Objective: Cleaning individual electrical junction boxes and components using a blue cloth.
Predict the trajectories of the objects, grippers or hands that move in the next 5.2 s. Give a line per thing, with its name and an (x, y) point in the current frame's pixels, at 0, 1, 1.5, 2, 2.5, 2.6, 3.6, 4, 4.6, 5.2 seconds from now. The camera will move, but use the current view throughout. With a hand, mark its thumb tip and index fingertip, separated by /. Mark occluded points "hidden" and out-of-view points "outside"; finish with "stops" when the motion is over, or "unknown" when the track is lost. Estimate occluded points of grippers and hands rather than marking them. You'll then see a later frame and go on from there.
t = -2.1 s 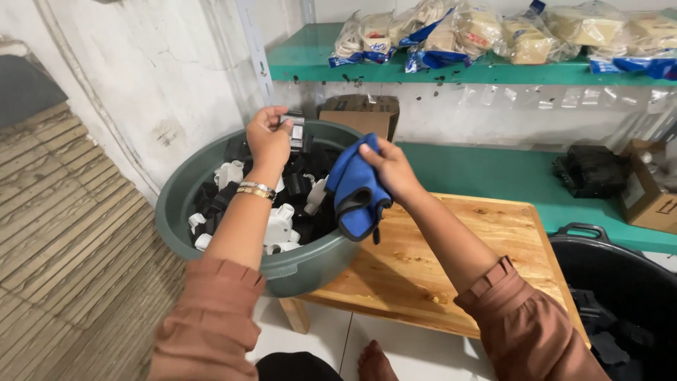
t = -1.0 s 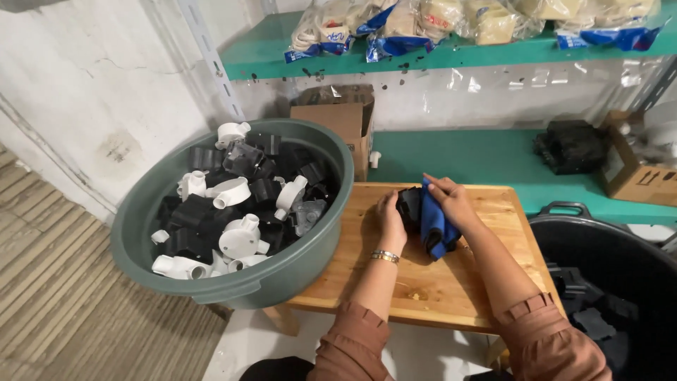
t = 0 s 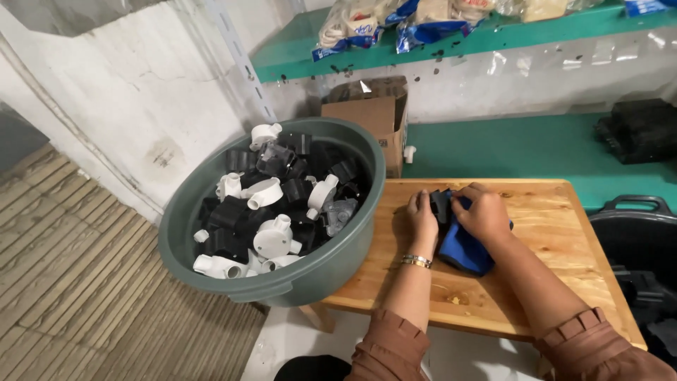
black plastic junction box: (441, 206) (444, 207) (447, 209) (448, 209) (452, 210) (450, 205) (451, 197) (455, 200) (452, 200) (448, 195)
blue cloth with black trim: (467, 243) (473, 246) (481, 247) (485, 246) (487, 249) (490, 254) (502, 244) (495, 236) (486, 232) (488, 240)
left hand: (422, 188)/(425, 193) (427, 185)/(436, 194) (433, 187)/(439, 193) (433, 187)/(441, 194) (433, 190)/(443, 198) (435, 189)/(443, 195) (437, 175)/(444, 180) (438, 178)/(446, 184) (443, 176)/(451, 181) (436, 176)/(444, 180)
right hand: (452, 201)/(453, 197) (451, 204)/(452, 199) (456, 204)/(454, 201) (457, 204)/(455, 201) (460, 202)/(458, 200) (454, 211)/(455, 209) (460, 206)/(460, 203) (468, 195)/(467, 191) (459, 194)/(457, 193) (454, 207)/(453, 205)

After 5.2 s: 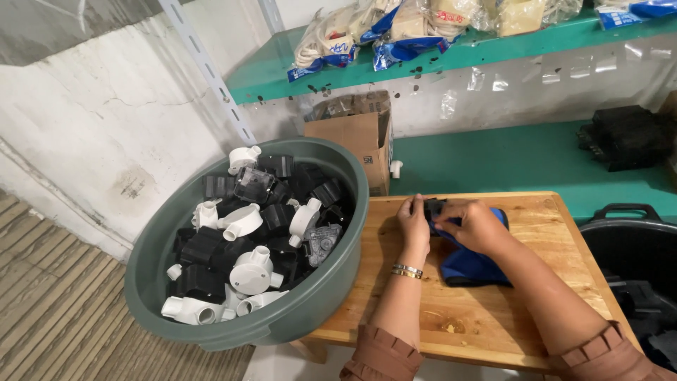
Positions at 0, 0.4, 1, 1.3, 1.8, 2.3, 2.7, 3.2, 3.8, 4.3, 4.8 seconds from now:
black plastic junction box: (433, 213) (436, 201) (439, 208) (435, 204) (436, 204) (439, 204) (434, 201) (438, 202) (446, 218) stops
blue cloth with black trim: (475, 259) (475, 232) (474, 245) (470, 246) (471, 249) (473, 249) (471, 247) (472, 248) (474, 247) (473, 253) (470, 253)
left hand: (419, 193)/(427, 198) (449, 213)/(432, 181) (449, 219)/(434, 177) (442, 217)/(421, 175) (444, 219)/(424, 176) (450, 222)/(434, 176) (444, 218)/(413, 175) (446, 219)/(422, 176) (442, 199)/(423, 181) (439, 203)/(434, 194) (435, 204)/(433, 198)
right hand: (438, 225)/(437, 223) (473, 185)/(469, 180) (444, 203)/(440, 201) (450, 205)/(446, 202) (451, 204)/(447, 201) (450, 203)/(445, 200) (450, 202)/(446, 200) (450, 200)/(446, 198) (459, 202)/(455, 196) (451, 210)/(447, 207) (451, 214)/(448, 208)

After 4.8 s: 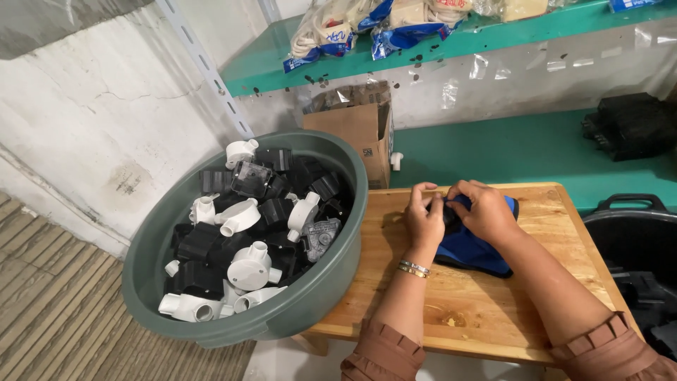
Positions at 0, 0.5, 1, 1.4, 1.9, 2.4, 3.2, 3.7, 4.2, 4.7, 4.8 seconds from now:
black plastic junction box: (446, 214) (446, 213) (446, 213) (443, 211) (434, 199) (440, 205) (437, 204) (436, 205) (428, 202) (437, 204) (437, 203)
left hand: (438, 196)/(435, 189) (436, 196)/(433, 190) (437, 195)/(434, 189) (434, 193)/(431, 187) (427, 192)/(422, 191) (432, 199)/(426, 190) (427, 201)/(415, 192) (426, 202)/(416, 194) (411, 195)/(399, 192) (431, 184)/(434, 194) (428, 182)/(431, 194)
right hand: (453, 206)/(450, 199) (452, 206)/(450, 203) (451, 207)/(447, 202) (451, 211)/(447, 204) (460, 193)/(457, 184) (456, 206)/(450, 199) (451, 208)/(448, 203) (450, 209)/(447, 203) (454, 212)/(451, 206) (450, 202)/(449, 196) (449, 205)/(447, 200)

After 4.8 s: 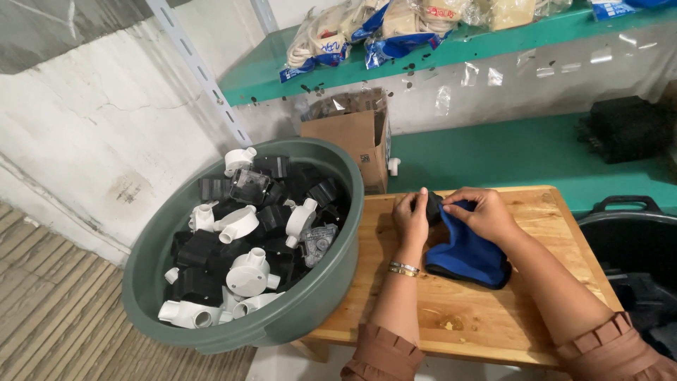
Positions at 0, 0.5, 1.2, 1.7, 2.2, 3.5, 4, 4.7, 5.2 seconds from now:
black plastic junction box: (432, 207) (434, 211) (433, 212) (421, 190) (440, 197) (436, 198) (436, 198) (433, 197) (437, 203)
left hand: (422, 187)/(426, 198) (431, 192)/(427, 206) (437, 194)/(431, 206) (409, 189)/(413, 193) (436, 195)/(439, 200) (420, 192)/(427, 200) (423, 192)/(428, 200) (422, 191)/(429, 199) (440, 192)/(427, 198)
right hand: (444, 209)/(442, 204) (447, 208)/(445, 203) (446, 206)/(444, 202) (460, 191)/(457, 184) (460, 194)/(458, 190) (454, 195)/(453, 188) (454, 194)/(454, 186) (443, 201)/(441, 195) (452, 191)/(450, 184)

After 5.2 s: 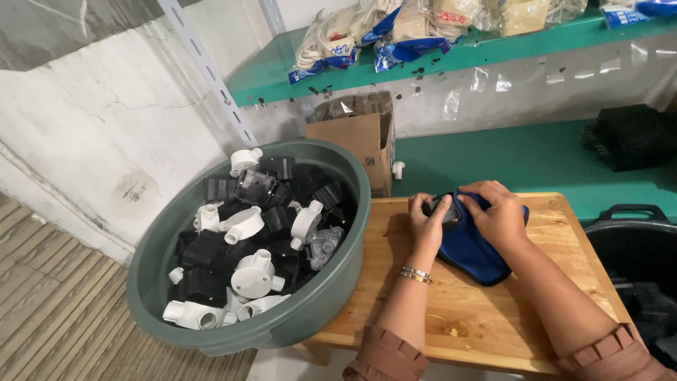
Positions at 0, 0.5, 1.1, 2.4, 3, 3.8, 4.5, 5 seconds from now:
black plastic junction box: (444, 208) (444, 206) (423, 199) (428, 199) (423, 198) (427, 199) stops
blue cloth with black trim: (474, 244) (473, 245) (473, 251) (475, 253) (480, 259) (460, 244) (462, 255) (462, 251)
left hand: (448, 198)/(434, 203) (442, 195)/(429, 203) (408, 185)/(408, 193) (455, 206)/(421, 179) (433, 197)/(411, 186) (428, 192)/(416, 182) (446, 206)/(425, 186) (446, 207)/(425, 186)
right hand: (460, 197)/(459, 190) (457, 202)/(456, 196) (453, 220)/(450, 213) (455, 213)/(454, 209) (465, 212)/(464, 206) (447, 207)/(440, 189) (455, 209)/(449, 201) (455, 208)/(451, 198)

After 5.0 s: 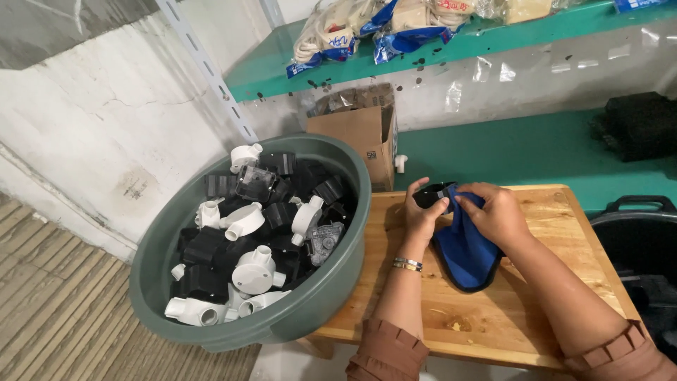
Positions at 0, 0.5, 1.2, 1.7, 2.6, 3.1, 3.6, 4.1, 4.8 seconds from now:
left hand: (449, 200)/(428, 179) (449, 198)/(427, 178) (446, 197)/(419, 178) (444, 192)/(406, 177) (443, 191)/(408, 177) (443, 189)/(415, 177) (444, 192)/(410, 177) (421, 179)/(414, 183) (451, 195)/(426, 177)

